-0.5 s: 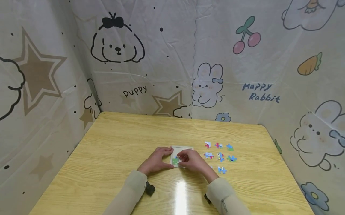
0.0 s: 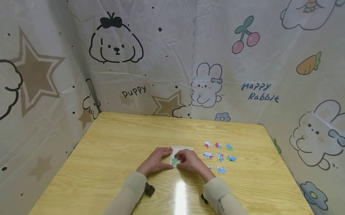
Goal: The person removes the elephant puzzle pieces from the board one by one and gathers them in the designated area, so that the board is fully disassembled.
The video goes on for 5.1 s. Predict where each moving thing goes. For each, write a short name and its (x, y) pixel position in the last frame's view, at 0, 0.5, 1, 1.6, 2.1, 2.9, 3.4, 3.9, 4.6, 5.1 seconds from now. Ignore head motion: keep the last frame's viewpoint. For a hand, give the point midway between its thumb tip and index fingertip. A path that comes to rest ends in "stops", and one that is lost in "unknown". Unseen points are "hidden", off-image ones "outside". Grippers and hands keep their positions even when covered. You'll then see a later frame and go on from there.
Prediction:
green puzzle piece: (175, 161) (175, 161) (176, 160) (182, 158) (192, 156) (210, 160) (221, 164) (228, 167) (231, 169) (233, 170)
right hand: (175, 160) (175, 160) (176, 159) (182, 156) (192, 155) (210, 158) (221, 163) (226, 165) (230, 167) (231, 169)

